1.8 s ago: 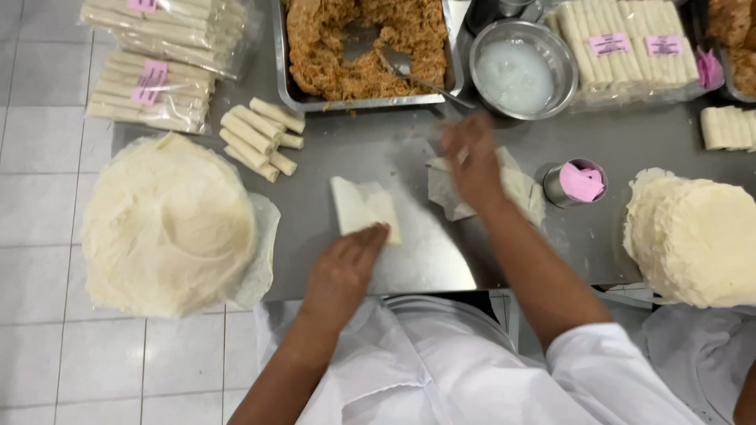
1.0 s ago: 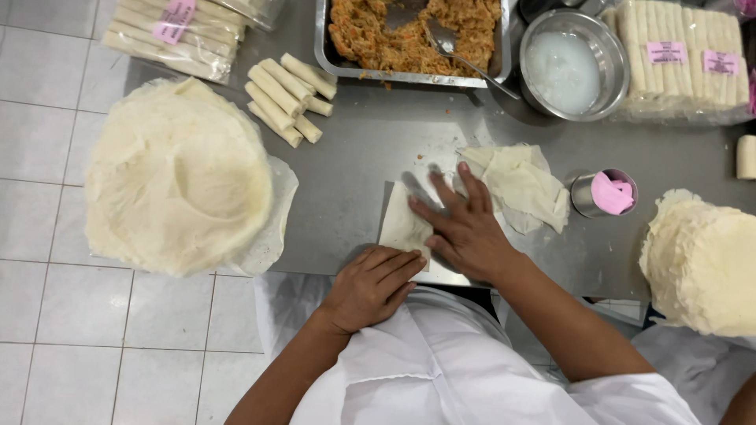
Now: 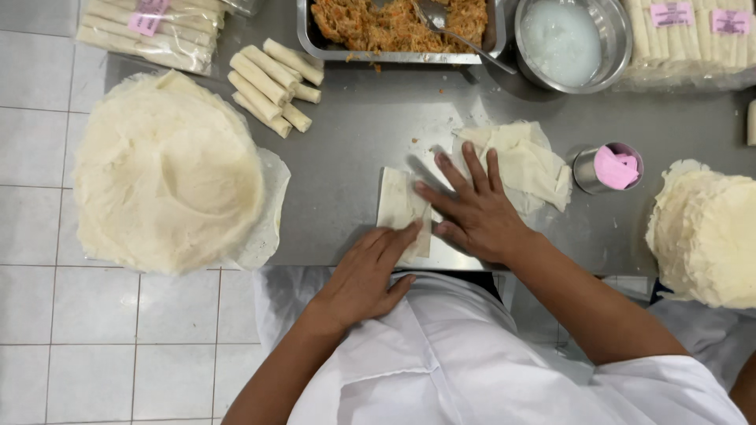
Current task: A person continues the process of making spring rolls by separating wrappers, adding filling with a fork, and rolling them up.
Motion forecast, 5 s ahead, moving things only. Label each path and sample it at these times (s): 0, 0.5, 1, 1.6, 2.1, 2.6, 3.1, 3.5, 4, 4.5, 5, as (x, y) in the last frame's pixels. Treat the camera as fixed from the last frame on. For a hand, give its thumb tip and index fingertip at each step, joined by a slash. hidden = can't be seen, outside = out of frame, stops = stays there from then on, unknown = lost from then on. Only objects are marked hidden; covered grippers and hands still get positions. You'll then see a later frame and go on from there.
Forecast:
pale spring roll: (404, 213) (402, 222) (401, 216) (401, 207) (404, 196) (399, 178) (403, 235) (403, 223) (379, 215) (353, 206) (327, 197)
thin spring roll wrapper: hidden hidden hidden hidden hidden hidden hidden hidden hidden (142, 191) (159, 183)
left hand: (413, 273)/(421, 228) (385, 249)/(403, 240) (398, 231)/(401, 223) (393, 211)/(389, 207) (387, 194)/(390, 186) (387, 168)/(389, 168) (398, 239)/(395, 230) (395, 234)/(392, 220) (368, 214)/(373, 187) (78, 234)/(64, 214) (180, 172)/(164, 176)
right hand: (432, 231)/(414, 189) (415, 246)/(414, 241) (408, 239)/(408, 219) (411, 217)/(413, 208) (422, 191)/(415, 184) (419, 172)/(408, 168) (411, 240)/(404, 225) (414, 234)/(409, 215) (399, 272)/(396, 198) (338, 268)/(300, 239) (324, 213)/(277, 184)

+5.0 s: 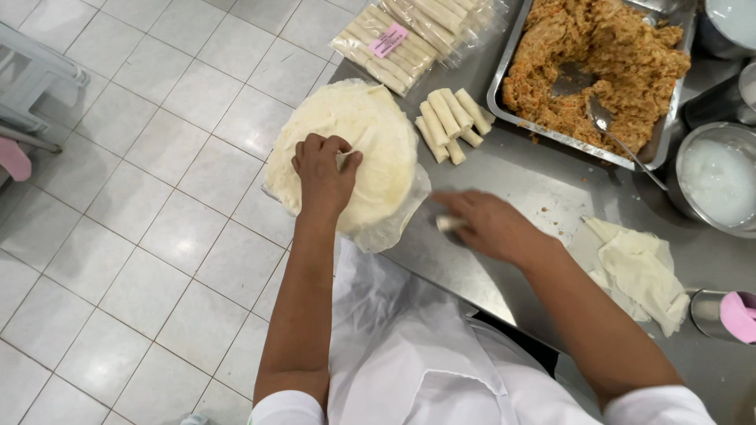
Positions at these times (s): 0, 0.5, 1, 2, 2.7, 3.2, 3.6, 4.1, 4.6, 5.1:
pale spring roll: (455, 222) (425, 139) stops
thin spring roll wrapper: (345, 156) (449, 292) (512, 207) (476, 230) (476, 230) (476, 230) (476, 230) (476, 230) (476, 230) (480, 224)
metal fork: (624, 146) (624, 146) (624, 146) (624, 146) (624, 146) (642, 125) (601, 139) (516, 267) (545, 273) (600, 198)
left hand: (360, 155)/(347, 153) (458, 280)/(467, 258) (463, 185)/(476, 195) (465, 270)/(479, 280) (481, 279)/(479, 232) (477, 277)/(474, 239) (478, 281)/(475, 238) (455, 285)/(466, 282) (460, 285)/(469, 289) (472, 233)/(480, 241)
right hand: (455, 233)/(430, 193) (496, 277)/(493, 269) (538, 273)/(508, 257) (616, 195)/(597, 179) (596, 199)/(600, 191) (676, 151)/(667, 137) (611, 147)/(599, 139) (537, 277)/(526, 272) (577, 281)/(567, 279) (627, 205)/(612, 197)

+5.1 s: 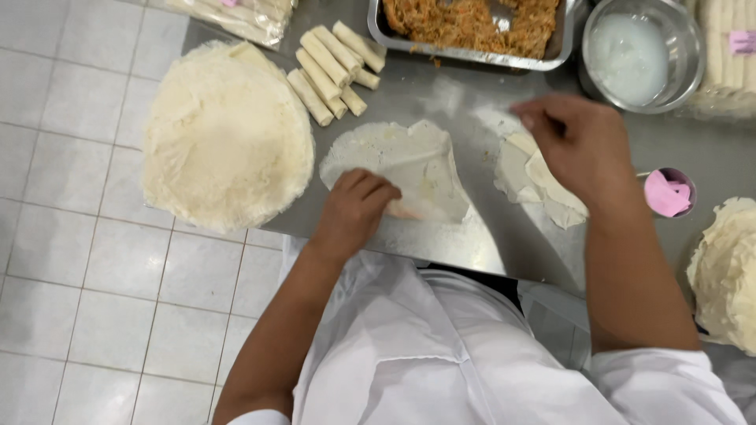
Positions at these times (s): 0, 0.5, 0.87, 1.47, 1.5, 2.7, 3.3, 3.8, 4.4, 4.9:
thin spring roll wrapper: (396, 175) (395, 170) (391, 169) (390, 166) (390, 166) (400, 154) (422, 203) stops
metal fork: (499, 116) (516, 35) stops
left hand: (386, 188)/(396, 195) (407, 225)/(416, 204) (403, 226)/(411, 189) (391, 190)/(399, 183) (392, 188)/(398, 181) (404, 195)/(420, 176) (433, 254)/(442, 229) (425, 238)/(443, 223) (436, 252)/(443, 231) (438, 257)/(446, 234)
right hand: (528, 115)/(514, 110) (506, 103)/(487, 81) (429, 202)/(421, 156) (416, 191)/(418, 181) (416, 191)/(418, 181) (445, 189)/(438, 182) (611, 38)/(605, 64) (443, 198)/(419, 163) (439, 201)/(416, 162) (422, 178)/(398, 148)

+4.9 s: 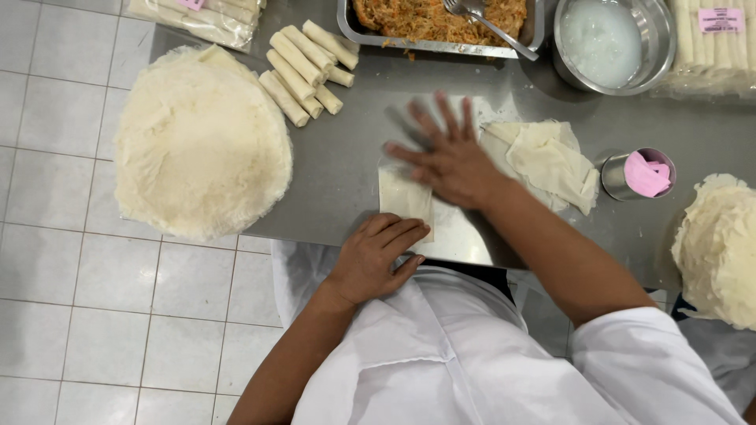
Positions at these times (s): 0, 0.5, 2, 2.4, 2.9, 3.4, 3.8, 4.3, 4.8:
thin spring roll wrapper: (405, 203) (407, 210) (406, 178) (404, 175) (363, 135) (313, 87) (290, 75) stops
thin spring roll wrapper: hidden hidden hidden hidden (186, 146) (192, 145) (282, 152) (389, 188) (394, 175)
left hand: (422, 253)/(429, 229) (398, 252)/(403, 204) (389, 180)/(391, 173) (404, 179)/(399, 166) (344, 196)/(341, 158) (187, 137)/(145, 115) (270, 195)/(251, 175) (320, 202)/(323, 186) (348, 229)/(339, 207)
right hand: (401, 174)/(375, 146) (422, 242)/(421, 227) (419, 177)/(421, 170) (410, 183)/(408, 167) (376, 232)/(368, 160) (319, 104)/(325, 91) (347, 204)/(344, 129) (408, 183)/(415, 159) (386, 232)/(388, 236)

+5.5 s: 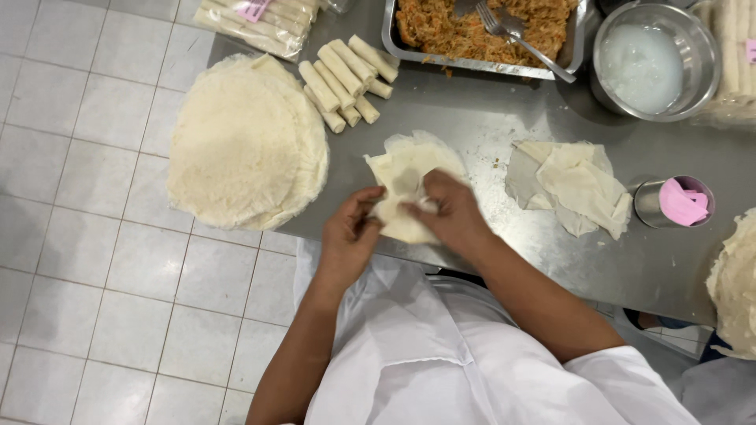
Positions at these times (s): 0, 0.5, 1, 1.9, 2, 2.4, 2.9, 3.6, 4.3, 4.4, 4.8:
thin spring roll wrapper: (413, 187) (411, 229) (424, 191) (435, 243) (427, 218) (422, 182) stops
round pale wrapper sheet: (416, 175) (411, 207) (408, 182) (253, 151) stops
metal fork: (526, 46) (526, 46) (526, 46) (526, 46) (526, 46) (526, 46) (526, 46) (526, 46) (491, 7) (479, 15) (508, 62)
torn wrapper scrap: (584, 187) (584, 187) (584, 187) (584, 187) (584, 187) (598, 184) (556, 228) (626, 181) (584, 177) stops
left hand: (378, 220)/(381, 189) (365, 207)/(375, 184) (395, 207)/(409, 175) (389, 218)/(377, 238) (392, 172)/(389, 173) (401, 250)/(413, 246) (511, 230)/(524, 152) (441, 247)/(457, 220) (412, 249)/(436, 245) stops
right hand: (407, 211)/(426, 212) (453, 208)/(440, 189) (414, 200)/(418, 176) (478, 263)/(488, 260) (482, 214)/(484, 210) (622, 224)/(624, 227) (566, 182)/(548, 181) (575, 164)/(593, 125) (521, 44)/(497, 26) (492, 20)/(481, 20) (522, 73)/(514, 63)

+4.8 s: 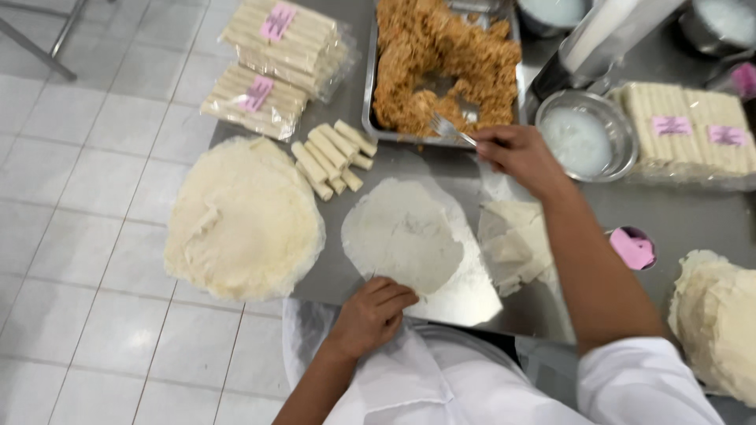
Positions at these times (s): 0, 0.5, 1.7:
metal fork: (465, 138) (445, 266) (430, 226)
portion of orange filling: (423, 114) (400, 266) (404, 269)
right hand: (478, 147)/(471, 139) (483, 275)/(464, 273) (460, 243)/(443, 233)

